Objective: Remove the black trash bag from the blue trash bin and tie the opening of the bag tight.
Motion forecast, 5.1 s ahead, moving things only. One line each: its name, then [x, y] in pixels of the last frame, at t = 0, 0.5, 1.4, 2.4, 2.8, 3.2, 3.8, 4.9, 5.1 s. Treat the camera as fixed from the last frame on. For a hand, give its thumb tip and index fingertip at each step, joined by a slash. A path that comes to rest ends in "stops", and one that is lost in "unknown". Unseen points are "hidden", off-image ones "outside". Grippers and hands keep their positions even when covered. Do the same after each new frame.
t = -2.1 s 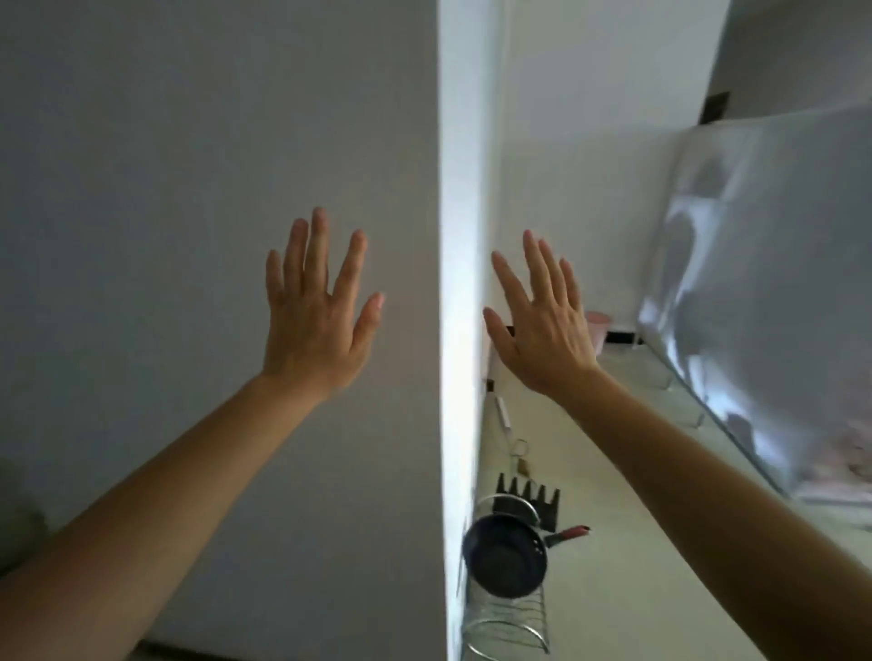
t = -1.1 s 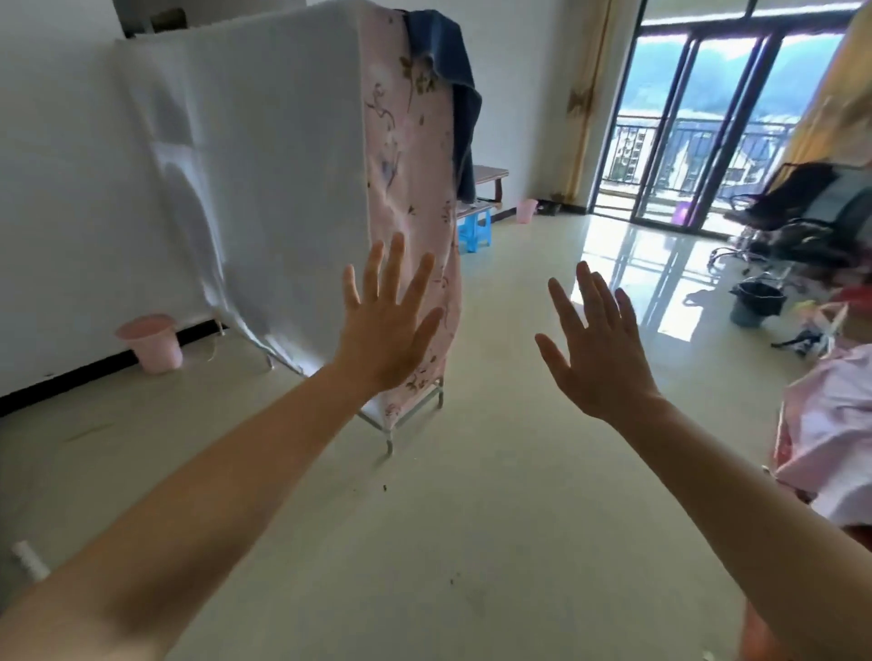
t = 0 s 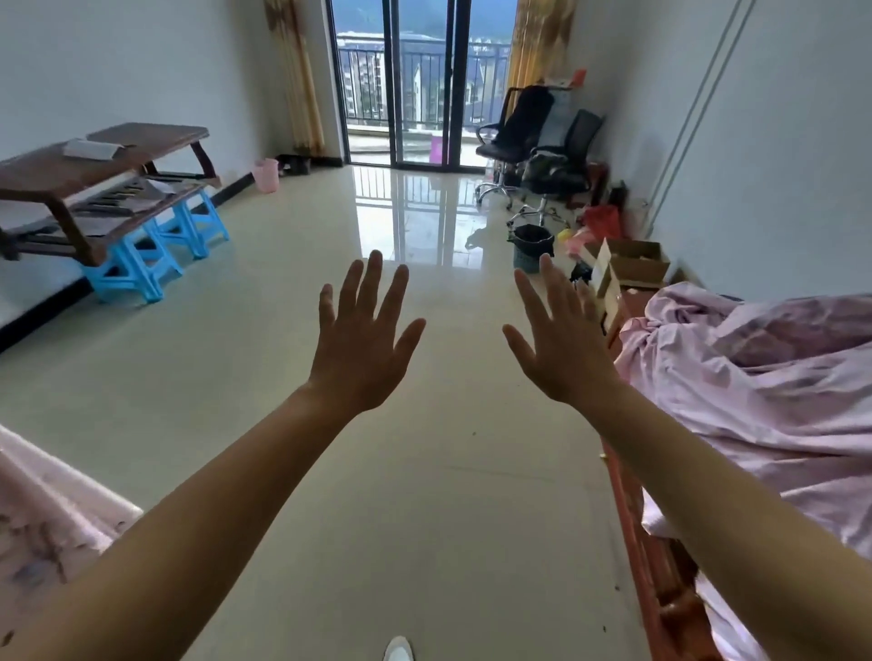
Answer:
black trash bag: [531, 240] [531, 240] [531, 240] [531, 240] [531, 240] [531, 240] [533, 236] [541, 208] [546, 205]
left hand: [417, 322]/[399, 268] [487, 182]/[482, 158] [506, 107]/[505, 97] [542, 115]/[543, 109] [541, 149]/[541, 148] [524, 214]/[519, 216] [520, 222]/[519, 231] [541, 200]/[539, 201] [541, 194]/[538, 196]
right hand: [508, 327]/[525, 272] [531, 203]/[545, 170] [536, 124]/[545, 109] [564, 127]/[574, 117] [561, 159]/[571, 157] [552, 227]/[560, 235] [552, 239]/[547, 249] [552, 213]/[551, 216] [563, 207]/[562, 212]

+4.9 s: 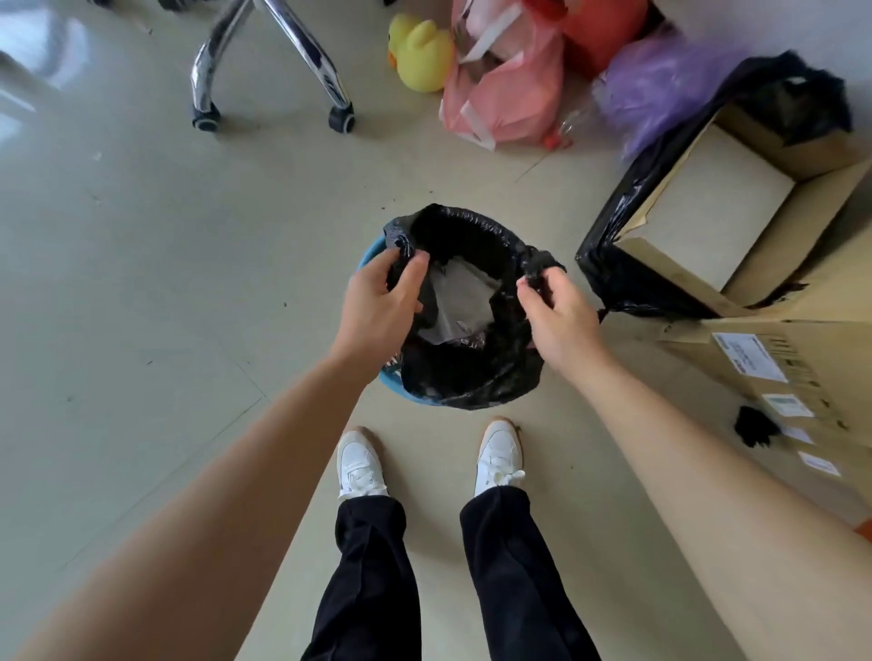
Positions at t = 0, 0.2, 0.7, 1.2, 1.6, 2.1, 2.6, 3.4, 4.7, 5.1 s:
black trash bag: [463, 308] [492, 296] [551, 356] hidden outside [157, 418] [230, 369] [225, 359] [228, 398] [228, 402]
left hand: [421, 254]/[420, 283] [391, 228]/[392, 252] outside/[84, 233] unknown
right hand: [524, 279]/[526, 296] [591, 245]/[587, 264] outside unknown

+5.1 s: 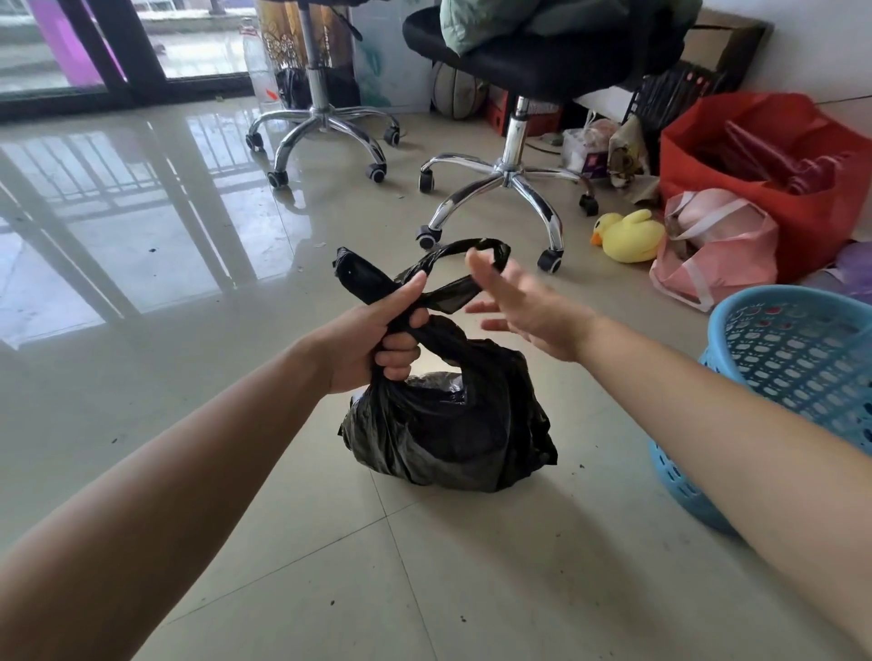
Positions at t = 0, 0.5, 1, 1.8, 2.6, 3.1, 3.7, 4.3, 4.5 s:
black trash bag: [447, 416] [438, 417] [428, 409] [432, 412] [454, 382] [461, 381] [445, 385] [425, 396] [431, 397]
left hand: [427, 278]/[411, 327] [411, 282]/[437, 306] [408, 306]/[425, 300] [389, 307]/[387, 289] [342, 319]/[353, 326] [425, 354]/[424, 346] [408, 342]/[411, 341] [396, 320]/[395, 325] [405, 329]/[408, 332]
right hand: [467, 255]/[467, 262] [486, 232]/[502, 266] [440, 340]/[434, 294] [441, 348]/[437, 362] [593, 315]/[570, 314] [498, 318]/[489, 341] [456, 321]/[454, 331] [450, 312]/[440, 322] [460, 310]/[448, 315]

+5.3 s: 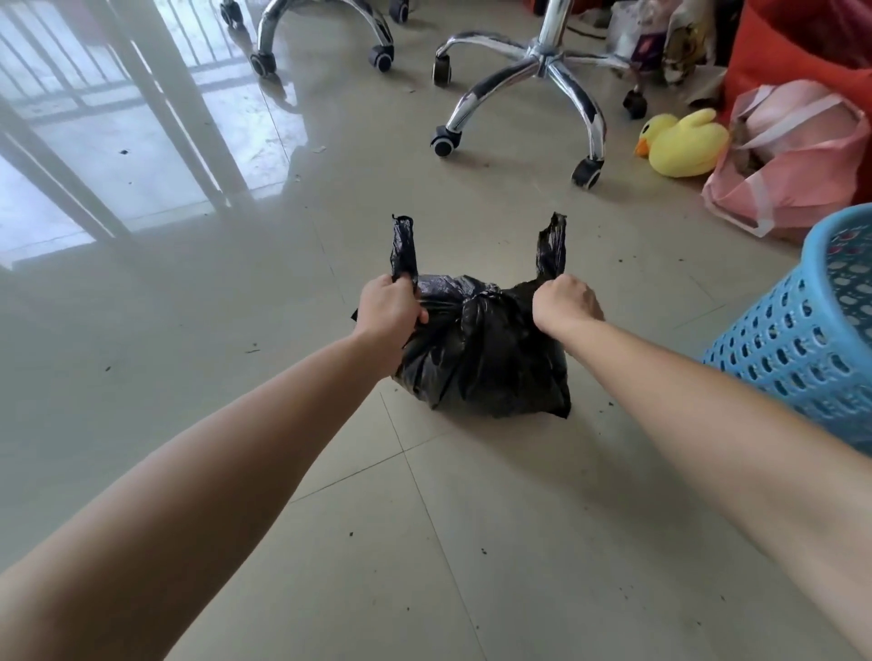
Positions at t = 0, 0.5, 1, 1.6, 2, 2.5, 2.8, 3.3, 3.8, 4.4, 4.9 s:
black trash bag: [477, 348] [478, 326] [460, 327] [470, 367] [464, 379] [470, 393] [492, 370] [447, 344] [441, 351] [455, 377] [464, 359]
left hand: [403, 285]/[414, 292] [438, 277]/[434, 267] [409, 235]/[434, 246] [423, 291]/[434, 287] [437, 285]/[443, 296] [425, 262]/[469, 290] [429, 261]/[428, 289] [431, 269]/[440, 276] [420, 302]/[382, 273] [402, 304]/[397, 291] [408, 270]/[414, 276]
right hand: [561, 286]/[557, 296] [472, 252]/[497, 254] [474, 234]/[465, 252] [475, 277]/[466, 294] [443, 311]/[448, 329] [498, 209]/[485, 223] [522, 209]/[502, 225] [497, 202]/[514, 251] [488, 275]/[479, 255] [448, 325]/[438, 315] [453, 322]/[441, 292]

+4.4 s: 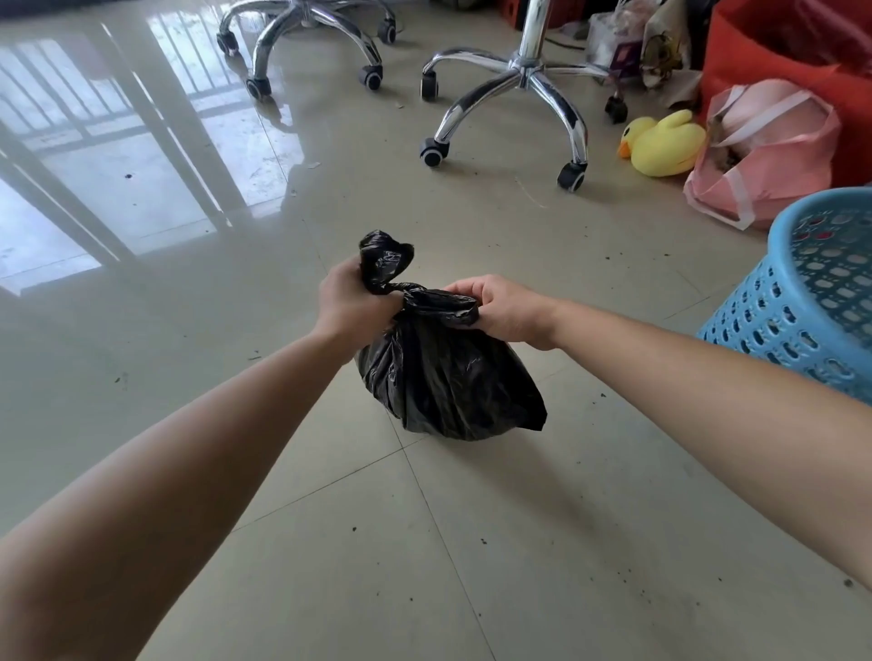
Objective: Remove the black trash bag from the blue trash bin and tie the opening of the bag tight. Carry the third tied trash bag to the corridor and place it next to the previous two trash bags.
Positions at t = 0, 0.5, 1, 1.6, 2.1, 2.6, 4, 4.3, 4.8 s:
black trash bag: [447, 371] [455, 353] [444, 356] [441, 369] [449, 367] [461, 375] [467, 327] [481, 114] hidden
left hand: [394, 303]/[389, 291] [399, 271]/[404, 276] [395, 293]/[387, 277] [405, 267]/[411, 279] [412, 284]/[406, 292] [429, 288]/[424, 299] [410, 316]/[432, 301] [360, 73]/[396, 42] unknown
right hand: [438, 321]/[429, 313] [443, 318]/[430, 290] [433, 303]/[425, 303] [434, 297]/[437, 303] [456, 293]/[469, 291] [491, 286]/[505, 294] [530, 308]/[510, 283] [621, 57]/[577, 38] unknown

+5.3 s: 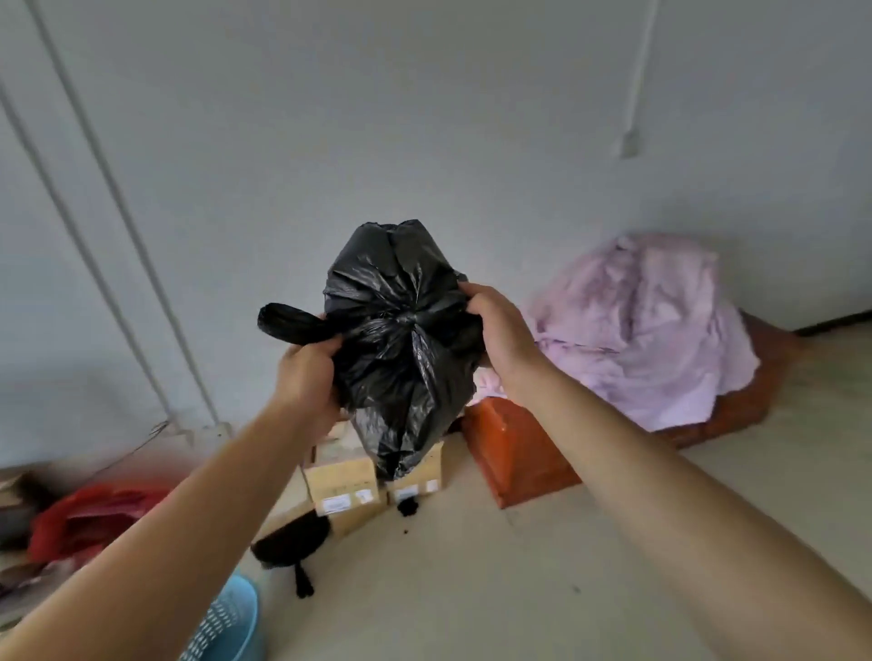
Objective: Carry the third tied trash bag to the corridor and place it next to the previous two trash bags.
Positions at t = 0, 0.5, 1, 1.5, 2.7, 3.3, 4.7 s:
black trash bag: [403, 341] [832, 363] outside outside outside outside outside
left hand: [344, 343]/[355, 328] [772, 349]/[786, 342] outside outside outside outside outside
right hand: [465, 309]/[439, 296] outside outside outside outside outside outside

